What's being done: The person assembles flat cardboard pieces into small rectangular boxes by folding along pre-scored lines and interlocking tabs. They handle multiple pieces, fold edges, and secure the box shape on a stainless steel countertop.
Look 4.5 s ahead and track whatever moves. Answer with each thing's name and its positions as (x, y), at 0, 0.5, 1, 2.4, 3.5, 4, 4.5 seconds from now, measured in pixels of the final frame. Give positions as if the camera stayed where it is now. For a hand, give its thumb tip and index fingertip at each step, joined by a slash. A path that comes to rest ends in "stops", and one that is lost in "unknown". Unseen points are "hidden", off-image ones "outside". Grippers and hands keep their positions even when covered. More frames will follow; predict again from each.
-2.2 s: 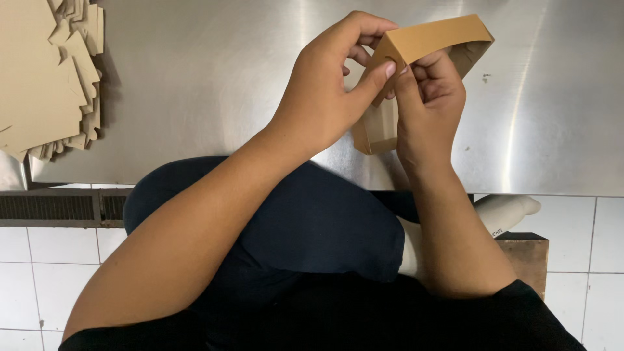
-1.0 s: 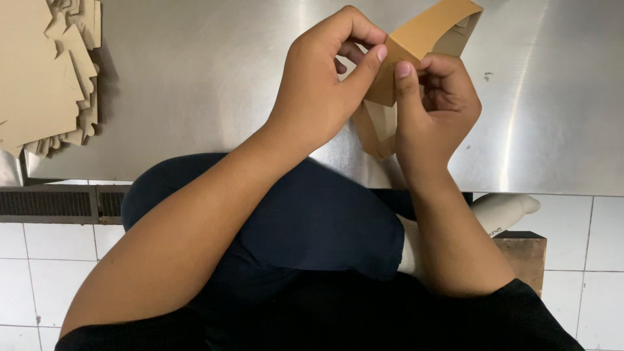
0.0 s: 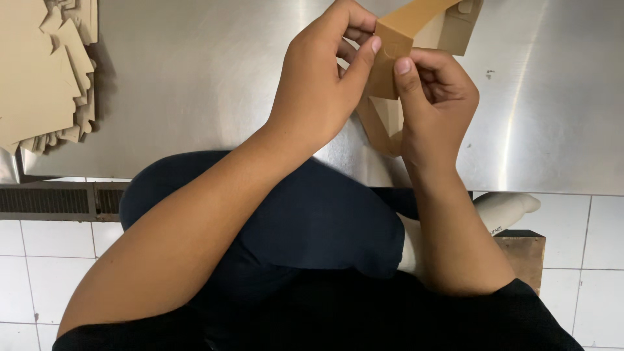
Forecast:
folded brown cardboard box: (409, 57) (405, 54) (380, 38) (404, 40) (404, 56) stops
left hand: (376, 41)/(379, 37) (389, 42)/(382, 10) outside (360, 44)/(365, 29) (357, 68)/(370, 73) (364, 58)/(372, 57) (369, 59)/(371, 54)
right hand: (401, 61)/(401, 61) (389, 67)/(374, 64) (454, 85)/(502, 16) (369, 89)/(440, 12) (373, 78)/(368, 79) stops

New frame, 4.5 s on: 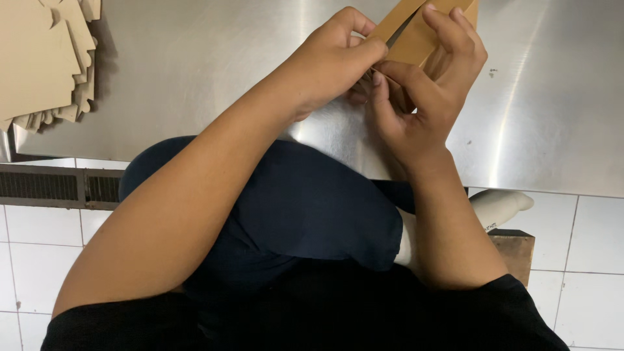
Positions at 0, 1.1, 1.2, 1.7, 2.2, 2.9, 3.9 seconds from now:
folded brown cardboard box: (416, 47) (386, 39) (386, 38) (383, 39) (379, 40) (369, 23) (377, 46)
left hand: (381, 49)/(383, 45) (349, 39)/(347, 13) (348, 35)/(348, 12) (355, 29)/(334, 30) (352, 19)/(332, 21) (326, 42)/(289, 43) (349, 83)/(366, 15)
right hand: (382, 69)/(378, 70) (421, 54)/outside (422, 53)/(437, 2) (423, 49)/(431, 7) (426, 42)/(425, 11) (392, 56)/(413, 16) (393, 87)/(401, 44)

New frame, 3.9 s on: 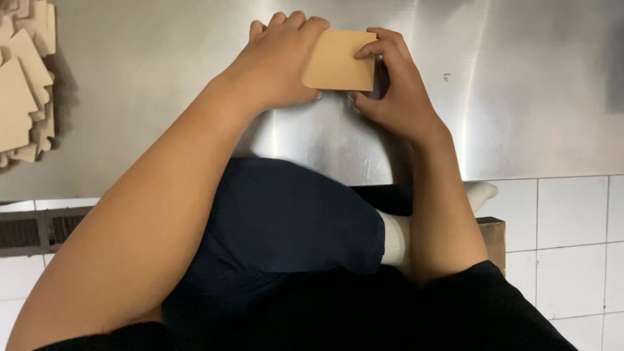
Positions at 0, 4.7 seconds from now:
left hand: (317, 96)/(325, 33) (252, 6)/(262, 8)
right hand: (359, 97)/(360, 57) (392, 64)/(391, 53)

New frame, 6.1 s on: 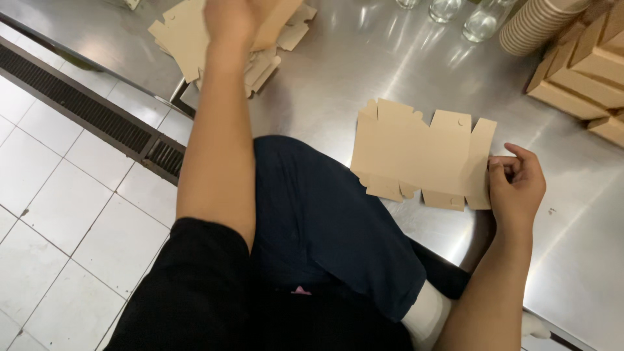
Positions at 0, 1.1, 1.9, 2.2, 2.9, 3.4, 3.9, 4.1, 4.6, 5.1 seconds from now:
flat die-cut cardboard box blank: (421, 156) (421, 156) (421, 156) (423, 148) (417, 112) (401, 108) (397, 110) stops
flat die-cut cardboard box blank: hidden (238, 9) (266, 31) stops
right hand: (499, 163)/(504, 146) (500, 156)/(502, 141) (500, 155)/(507, 138) (475, 157)/(498, 136) (466, 150)/(469, 136) (429, 155)/(471, 120) (460, 114)/(500, 96) (462, 109)/(503, 93) (432, 155)/(467, 124) (439, 145)/(495, 125)

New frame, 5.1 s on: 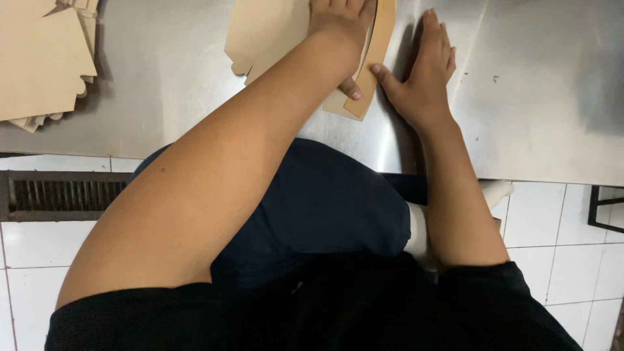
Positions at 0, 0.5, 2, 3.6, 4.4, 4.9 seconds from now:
left hand: (353, 112)/outside (352, 113)/outside (367, 91)/outside (382, 24)/(381, 24) (366, 66)/(363, 31) (365, 85)/(366, 27)
right hand: (373, 66)/(427, 15) (391, 9)/outside (385, 27)/(428, 2) (368, 69)/(364, 66) (383, 121)/(391, 57) (385, 78)/(394, 51)

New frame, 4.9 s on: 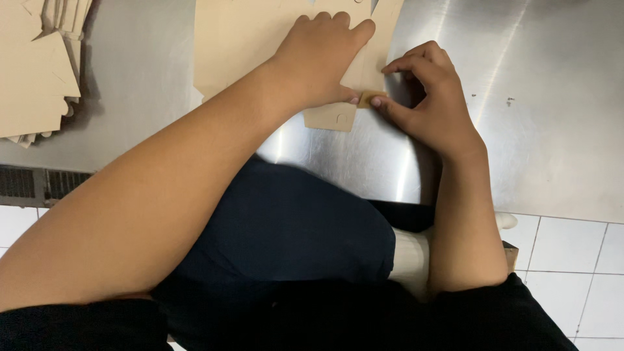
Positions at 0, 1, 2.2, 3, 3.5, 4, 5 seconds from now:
flat die-cut cardboard box blank: (291, 47) (290, 55) (304, 43) (313, 39) (314, 39) (309, 36) (297, 29)
left hand: (356, 104)/(358, 42) (365, 94)/(364, 26) (324, 91)/(376, 55) (349, 65)/(383, 71) (348, 66)/(386, 67) (348, 59)/(388, 61) (367, 90)/(388, 60)
right hand: (372, 100)/(382, 72) (368, 104)/(379, 69) (420, 74)/(411, 34) (406, 66)/(404, 50) (409, 76)/(407, 71) (412, 86)/(411, 80) (381, 86)/(390, 65)

